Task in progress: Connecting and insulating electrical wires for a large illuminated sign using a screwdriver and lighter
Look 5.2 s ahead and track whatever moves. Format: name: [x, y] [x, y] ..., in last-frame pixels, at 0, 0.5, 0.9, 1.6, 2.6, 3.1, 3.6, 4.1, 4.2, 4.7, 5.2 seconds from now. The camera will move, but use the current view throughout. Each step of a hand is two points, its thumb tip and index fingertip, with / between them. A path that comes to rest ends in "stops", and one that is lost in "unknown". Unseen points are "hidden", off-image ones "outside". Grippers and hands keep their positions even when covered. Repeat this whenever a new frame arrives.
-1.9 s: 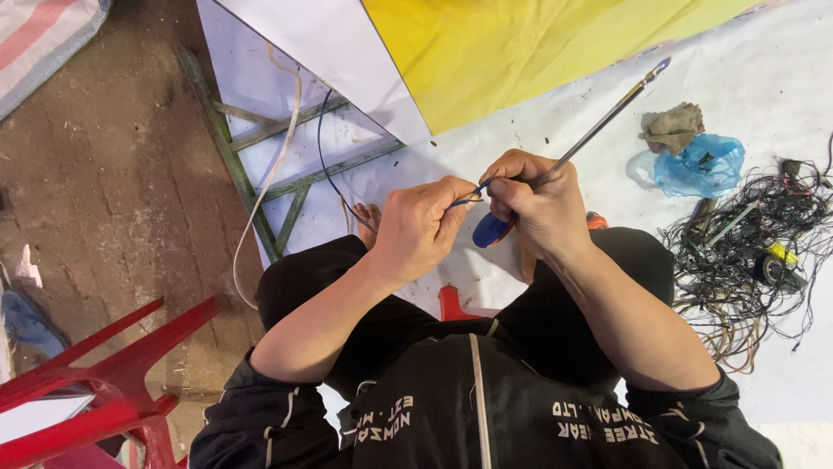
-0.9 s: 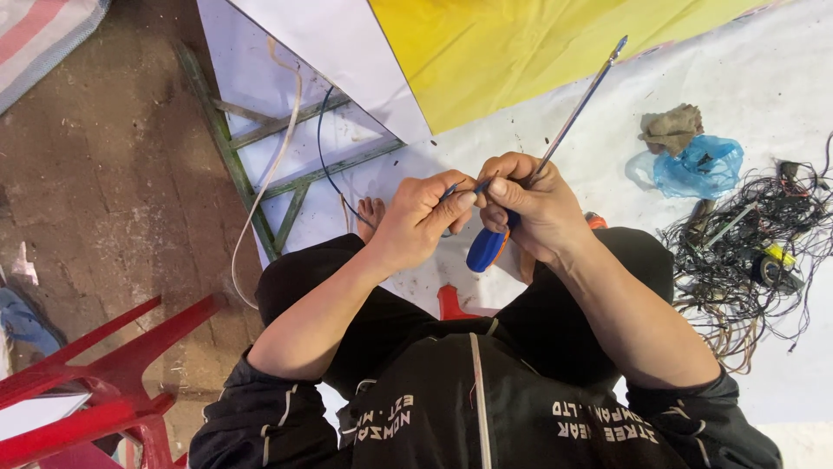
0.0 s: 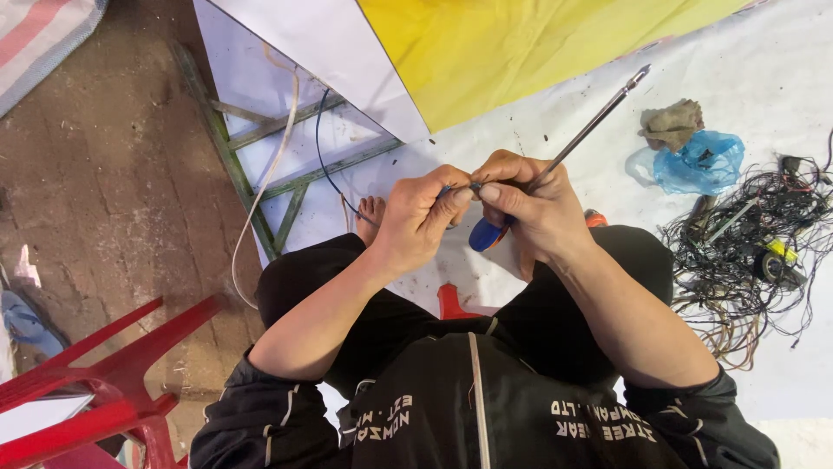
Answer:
blue-handled screwdriver: [552, 165] [554, 167] [554, 167] [560, 174] [558, 180] [560, 178] [569, 162] [567, 169] [567, 170] [570, 171] [563, 166]
blue electrical wire: [453, 190] [454, 194] [452, 198] [462, 205] [460, 210] [465, 216] [464, 194] [462, 195] [463, 197] [467, 202] [460, 198]
left hand: [465, 187]/[471, 201] [468, 193]/[471, 208] [470, 196]/[472, 207] [489, 208]/[467, 208] [478, 197]/[468, 213] [483, 203]/[467, 220] [474, 187]/[487, 194] [471, 191]/[479, 190] [469, 191]/[479, 194] [475, 191]/[479, 205] [476, 197]/[481, 214]
right hand: [483, 191]/[483, 186] [482, 196]/[482, 191] [479, 202]/[481, 198] [488, 195]/[483, 199] [490, 191]/[476, 191] [487, 190]/[486, 200] [516, 163]/[498, 173] [488, 183]/[488, 181] [488, 181]/[489, 180] [489, 185]/[493, 187] [487, 193]/[488, 193]

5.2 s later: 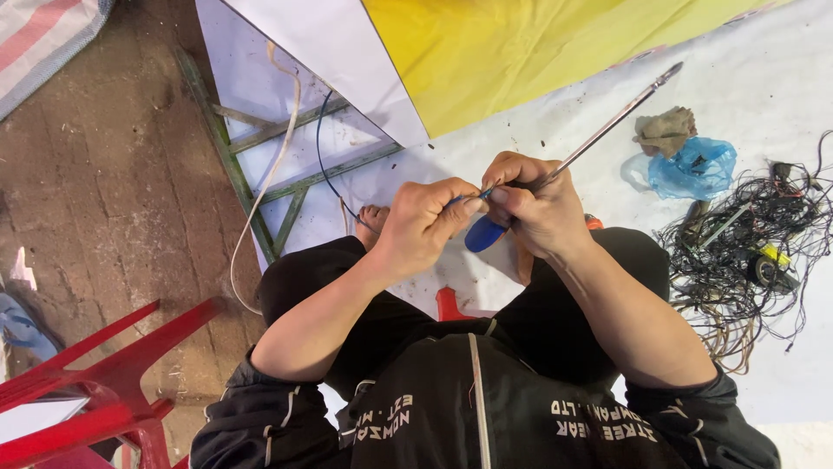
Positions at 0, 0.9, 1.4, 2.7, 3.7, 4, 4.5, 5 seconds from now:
blue-handled screwdriver: [561, 168] [550, 168] [550, 167] [540, 171] [557, 169] [572, 171] [575, 177] [581, 184]
blue electrical wire: [461, 198] [450, 198] [449, 197] [455, 198] [450, 188] [455, 190] [467, 199] [475, 207]
left hand: [476, 197]/[481, 214] [473, 203]/[479, 227] [475, 198]/[474, 226] [479, 204]/[477, 224] [473, 183]/[482, 195] [481, 194]/[487, 204] [483, 191]/[491, 195] [493, 200]/[490, 206]
right hand: [487, 193]/[487, 194] [488, 201]/[484, 201] [482, 205]/[488, 199] [489, 200]/[483, 197] [488, 194]/[488, 185] [499, 190]/[499, 191] stops

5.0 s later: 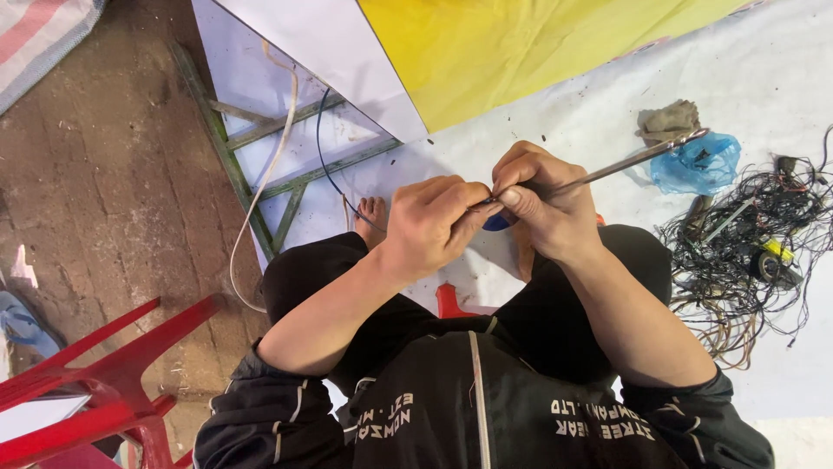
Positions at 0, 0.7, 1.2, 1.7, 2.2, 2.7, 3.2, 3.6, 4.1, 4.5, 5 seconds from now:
blue-handled screwdriver: [583, 181] [585, 169] [581, 175] [568, 172] [562, 178] [563, 172] [568, 161] [571, 164] [565, 158] [569, 166] [575, 160]
blue electrical wire: [475, 205] [479, 197] [470, 192] [471, 195] [456, 195] [453, 193] [452, 188] [451, 179] [452, 188] [475, 198] [470, 189]
left hand: [494, 198]/[490, 204] [482, 196]/[500, 192] [482, 193]/[482, 193] [485, 191]/[484, 195] [484, 201]/[475, 218] [477, 193]/[478, 214] [487, 199]/[493, 197] [472, 178]/[481, 183] [481, 190]/[492, 195] [495, 193]/[483, 195] [482, 184]/[498, 185]
right hand: [500, 190]/[496, 193] [507, 180]/[502, 183] [493, 185]/[493, 181] [495, 184]/[494, 188] [491, 195]/[485, 199] [490, 197]/[484, 191] [498, 191]/[495, 188] [499, 175]/[494, 164] [500, 178]/[494, 180] [499, 187]/[492, 191] [507, 176]/[499, 178]

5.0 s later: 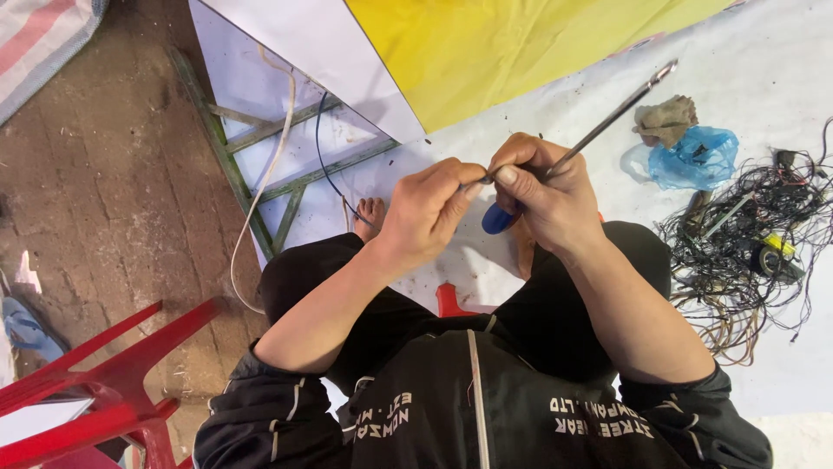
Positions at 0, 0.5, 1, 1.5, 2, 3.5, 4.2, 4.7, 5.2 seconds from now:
blue-handled screwdriver: [569, 155] [563, 158] [558, 162] [556, 183] [565, 167] [560, 167] [565, 163] [567, 170] [571, 171]
blue electrical wire: [465, 186] [452, 186] [464, 191] [445, 189] stops
left hand: [475, 181]/[492, 181] [470, 181]/[471, 183] [475, 184]/[473, 188] [475, 192]/[478, 202] [474, 179]/[474, 196] [472, 178]/[473, 197] [472, 175]/[475, 187] [474, 185]/[478, 198] [474, 186]/[476, 199]
right hand: [501, 173]/[493, 175] [483, 180]/[484, 173] [484, 181]/[486, 184] [483, 186]/[480, 189] [484, 180]/[479, 178] [481, 176]/[477, 174] [491, 170]/[481, 173] [481, 184]/[482, 182] [482, 186]/[483, 182]

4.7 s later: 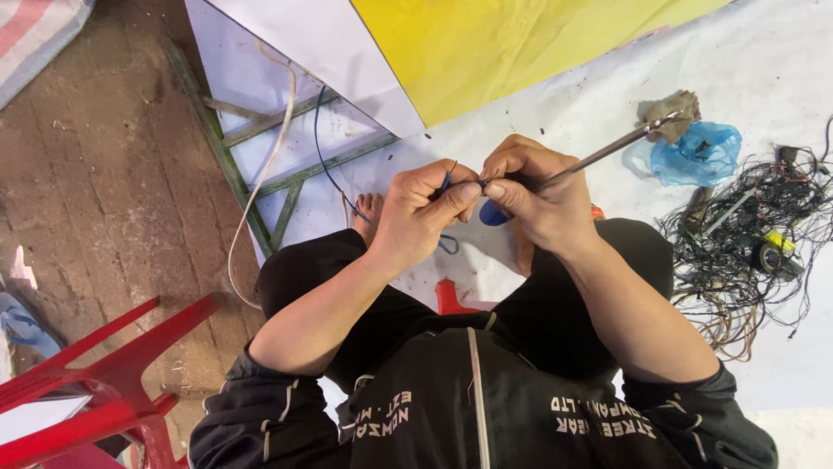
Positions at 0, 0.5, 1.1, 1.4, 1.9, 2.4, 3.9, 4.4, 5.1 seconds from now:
blue-handled screwdriver: [573, 169] [577, 171] [588, 175] [592, 176] [582, 165] [576, 178] [578, 162] [602, 182] [612, 192]
blue electrical wire: [444, 185] [442, 187] [444, 192] [446, 191] [435, 184] [443, 191] [438, 214] [438, 211] [469, 164]
left hand: [477, 184]/[481, 198] [477, 186]/[480, 199] [479, 187]/[482, 200] [482, 195]/[484, 209] [477, 183]/[479, 193] [480, 183]/[482, 196] [451, 152]/[468, 137] [442, 154]/[443, 152] [473, 116]/[479, 110]
right hand: [484, 183]/[486, 181] [485, 186]/[486, 181] [488, 186]/[488, 184] [489, 195]/[489, 192] [488, 183]/[483, 176] [490, 179]/[488, 180] [539, 136]/[521, 125] [536, 141]/[525, 123] [681, 208]/[688, 201]

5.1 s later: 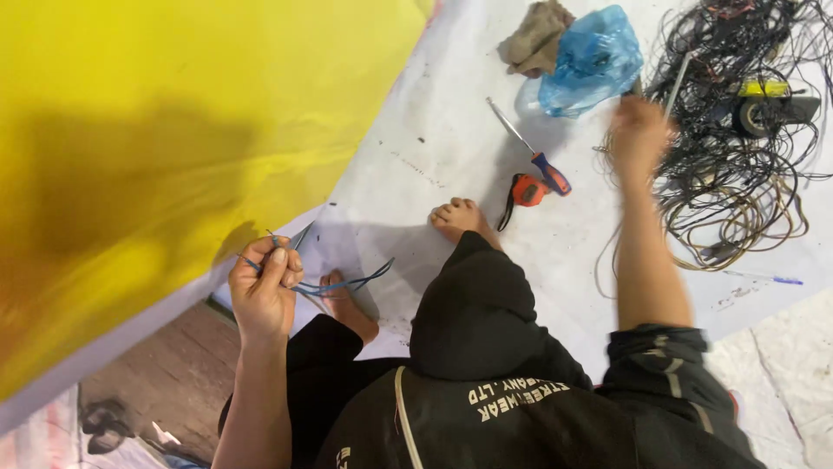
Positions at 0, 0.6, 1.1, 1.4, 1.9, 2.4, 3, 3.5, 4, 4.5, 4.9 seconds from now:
blue electrical wire: [307, 288] [327, 260] [318, 278] [290, 312] [249, 398] [206, 447] [229, 427] [242, 423] [244, 420] [225, 434] [222, 440]
yellow lighter: [765, 89] [750, 103] [735, 116] [726, 124] [320, 349] [227, 383] [209, 401] [207, 404] [214, 396] [200, 391] [226, 378]
left hand: [284, 246]/[285, 236] [293, 219]/[294, 221] [284, 255]/[286, 247] [251, 295]/[256, 284] [216, 362]/[219, 359] [182, 412]/[185, 404] [210, 388]/[216, 379] [218, 378]/[224, 371] [218, 377]/[228, 371] [201, 394]/[209, 389] [198, 398]/[207, 400]
right hand: [621, 114]/[624, 103] [755, 131]/[751, 104] [725, 124]/[732, 113] [757, 110]/[752, 116] [333, 326]/[306, 294] [204, 338]/[236, 352] [207, 360]/[221, 375] [202, 360]/[218, 375] [213, 356]/[231, 372] [192, 337]/[217, 364] [213, 342]/[242, 351]

